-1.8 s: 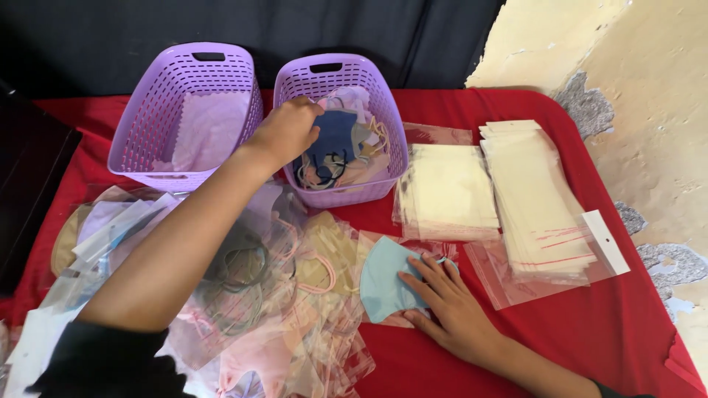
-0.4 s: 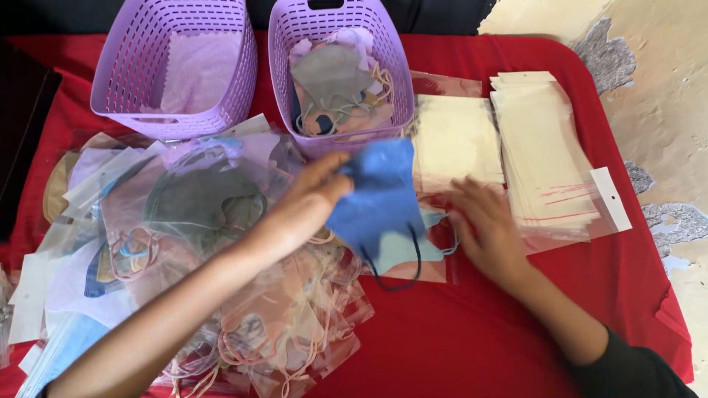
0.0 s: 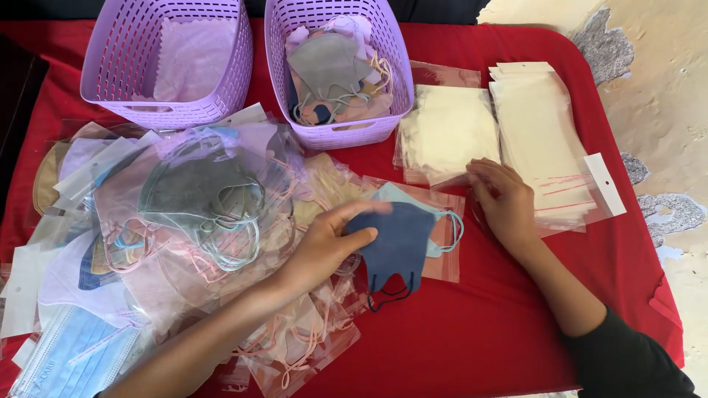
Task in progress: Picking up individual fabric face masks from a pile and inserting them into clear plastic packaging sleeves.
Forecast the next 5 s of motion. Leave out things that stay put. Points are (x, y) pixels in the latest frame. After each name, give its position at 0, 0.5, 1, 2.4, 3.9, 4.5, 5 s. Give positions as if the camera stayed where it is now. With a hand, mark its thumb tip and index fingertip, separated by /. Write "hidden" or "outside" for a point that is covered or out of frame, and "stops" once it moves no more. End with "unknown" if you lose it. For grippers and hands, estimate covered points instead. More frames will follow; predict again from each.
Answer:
navy blue fabric mask: (395, 241) (389, 237) (392, 229) (439, 206) (418, 205) (462, 179) (450, 194)
clear plastic sleeve: (451, 135) (420, 183) (373, 226) (369, 209) (391, 211) (344, 217) (356, 204)
left hand: (372, 239)/(389, 220) (364, 215)/(381, 221) (379, 227)/(387, 220) (361, 208)/(365, 182) (374, 222)/(370, 200) (370, 219)/(366, 198) (352, 208)/(354, 182)
right hand: (472, 177)/(469, 169) (449, 214)/(441, 207) (455, 195)/(451, 178) (466, 205)/(478, 169) (444, 218)/(435, 223) (483, 190)/(511, 149) (475, 202)/(500, 156)

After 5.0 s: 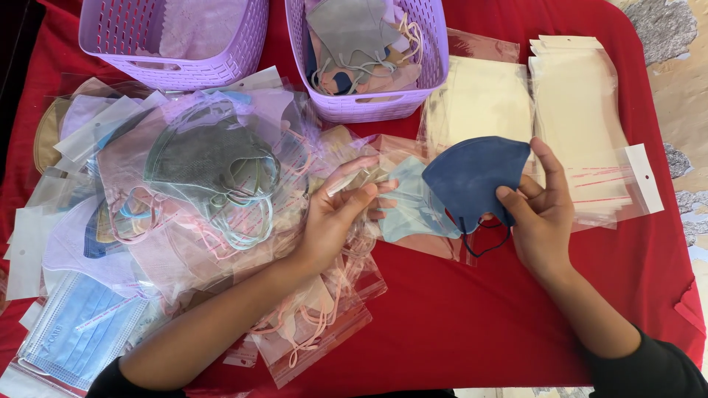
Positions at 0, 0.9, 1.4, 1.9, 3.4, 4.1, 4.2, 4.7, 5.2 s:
navy blue fabric mask: (476, 179) (448, 234) (451, 212) (431, 185) (433, 230) (423, 226) (422, 232) (423, 228) (417, 226)
clear plastic sleeve: (378, 186) (407, 225) (424, 193) (402, 160) (433, 230) (433, 226) (433, 232) (437, 228) (430, 226)
left hand: (372, 189)/(375, 160) (395, 222)/(412, 188) (374, 215)/(412, 177) (390, 214)/(389, 174) (417, 246)/(423, 217) (415, 246)/(415, 209) (421, 250)/(420, 212) (411, 242)/(412, 201) (412, 227)/(410, 200)
right hand: (504, 190)/(536, 141) (458, 226)/(445, 222) (462, 211)/(460, 202) (470, 210)/(480, 200) (461, 234)/(463, 223) (448, 238)/(454, 239) (440, 245)/(446, 243) (435, 237)/(440, 232) (438, 232)/(439, 220)

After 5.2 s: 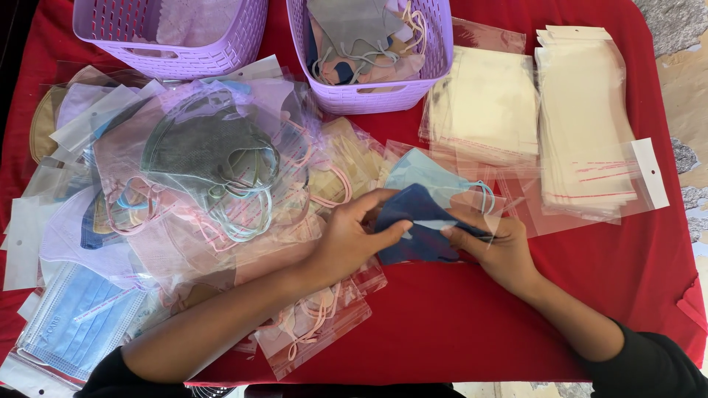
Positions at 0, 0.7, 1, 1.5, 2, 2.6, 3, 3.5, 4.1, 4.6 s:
navy blue fabric mask: (420, 227) (411, 189) (291, 155) (193, 168) stops
clear plastic sleeve: (434, 227) (420, 198) (307, 158) (209, 167) stops
grey fabric mask: (353, 19) (353, 19) (353, 19) (353, 19) (362, 21) outside (413, 214) (419, 232) (431, 202) (453, 181)
clear plastic sleeve: hidden hidden hidden hidden hidden hidden (493, 103) (476, 131) (412, 175) (386, 169)
left hand: (414, 227)/(413, 199) (380, 189)/(382, 183) (261, 132)/(248, 86) (186, 87)/(159, 61) outside outside (381, 170)/(413, 171) (403, 207)/(416, 208) (410, 206)/(414, 199) (396, 193)/(402, 181)
right hand: (441, 231)/(443, 219) (488, 215)/(496, 187) (465, 210)/(458, 188) (447, 228)/(435, 210) (440, 231)/(428, 214) (447, 227)/(435, 211) (499, 172)/(501, 148) (475, 195)/(472, 184) (489, 196)/(492, 158) (479, 197)/(489, 164)

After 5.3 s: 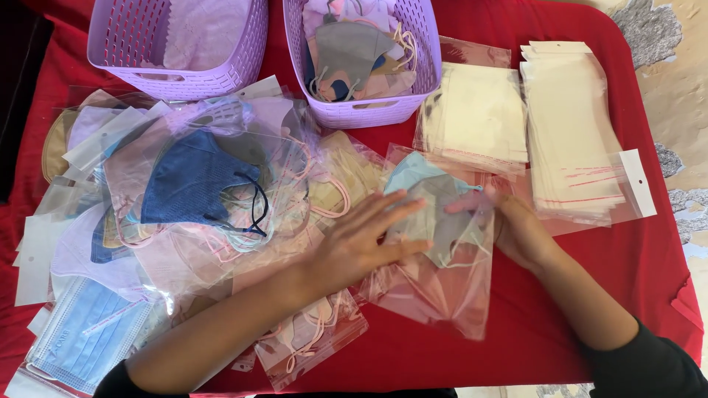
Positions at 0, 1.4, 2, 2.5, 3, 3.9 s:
grey fabric mask: (440, 218) (461, 205) (446, 253) (449, 247) (432, 238) (430, 232)
clear plastic sleeve: (434, 263) (410, 276) (411, 283) (400, 272) (421, 220) (432, 225)
left hand: (414, 253)/(429, 246) (405, 250)/(415, 217) (398, 238)/(411, 229) (384, 203)/(410, 196) (400, 234)/(399, 188) (398, 234)/(407, 199)
right hand: (483, 183)/(443, 202) (494, 207)/(493, 159) (459, 229)/(442, 216) (461, 226)/(460, 222) (458, 218)/(481, 198) (464, 228)/(454, 223)

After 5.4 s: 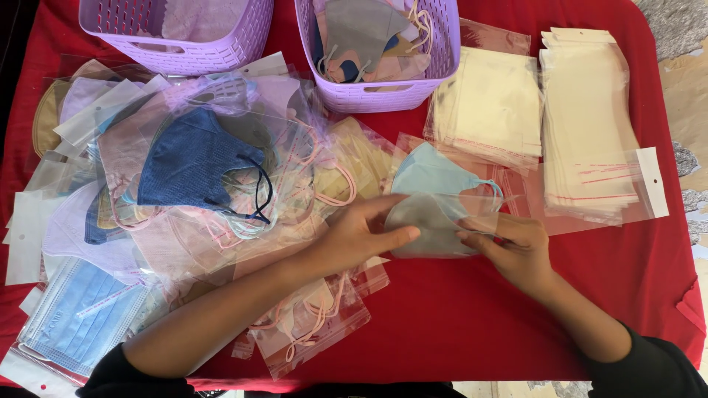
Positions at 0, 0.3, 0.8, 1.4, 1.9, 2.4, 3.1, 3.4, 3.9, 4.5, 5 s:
grey fabric mask: (431, 227) (434, 235) (432, 231) (423, 227) (331, 153) (205, 173) stops
clear plastic sleeve: (442, 224) (442, 232) (444, 228) (438, 225) (353, 156) (224, 174) stops
grey fabric mask: (363, 28) (363, 28) (363, 28) (363, 28) (363, 28) (363, 28) (377, 40) (365, 37) outside (488, 224) (451, 213)
left hand: (422, 233)/(426, 203) (421, 247)/(431, 226) (410, 219)/(413, 198) (402, 214)/(411, 189) (301, 135)/(301, 98) (211, 98)/(183, 59) (361, 8)/(377, 8) (358, 26)/(360, 5) outside (465, 226)/(469, 203) (418, 183)/(437, 176)
right hand: (459, 238)/(462, 226) (451, 234)/(452, 229) (447, 225)/(454, 217) (441, 232)/(445, 220) (454, 229)/(457, 197) (432, 239)/(421, 212) (434, 239)/(420, 214) (436, 241)/(422, 216) (437, 237)/(425, 212) (507, 164)/(508, 142) (505, 160)/(501, 150)

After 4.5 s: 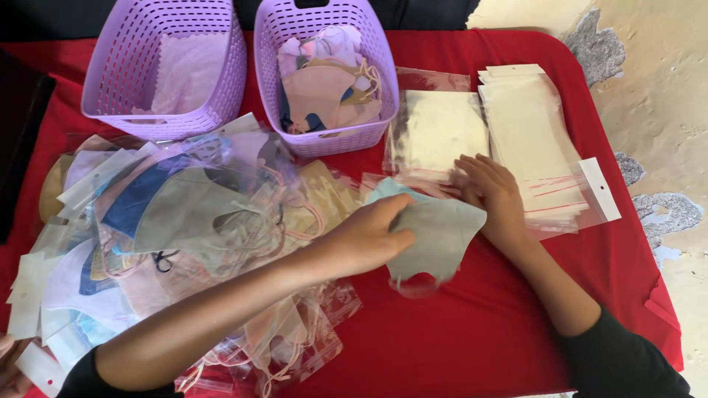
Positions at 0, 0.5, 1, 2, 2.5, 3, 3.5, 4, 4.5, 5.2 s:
grey fabric mask: (434, 234) (411, 229) (416, 228) (458, 175) (454, 199) (431, 215) (433, 212) (434, 206) (449, 210) (429, 198)
clear plastic sleeve: (440, 133) (439, 136) (431, 165) (357, 147) (361, 176) (409, 194) (414, 190) (420, 178) (432, 188) (411, 185)
left hand: (409, 237)/(418, 218) (377, 205)/(392, 198) (382, 187)/(403, 202) (373, 168)/(371, 169) (375, 169)/(374, 173) (417, 198)/(416, 187) (419, 205)/(418, 179) (421, 205)/(425, 180) (434, 218)/(436, 201) (417, 212)/(425, 202)
right hand: (463, 182)/(460, 163) (463, 179)/(457, 171) (463, 191)/(454, 185) (489, 175)/(491, 170) (486, 192)/(485, 178) (445, 203)/(452, 192) (434, 203)/(436, 198) (455, 198)/(460, 189) (462, 200)/(469, 188) (446, 211)/(445, 210)

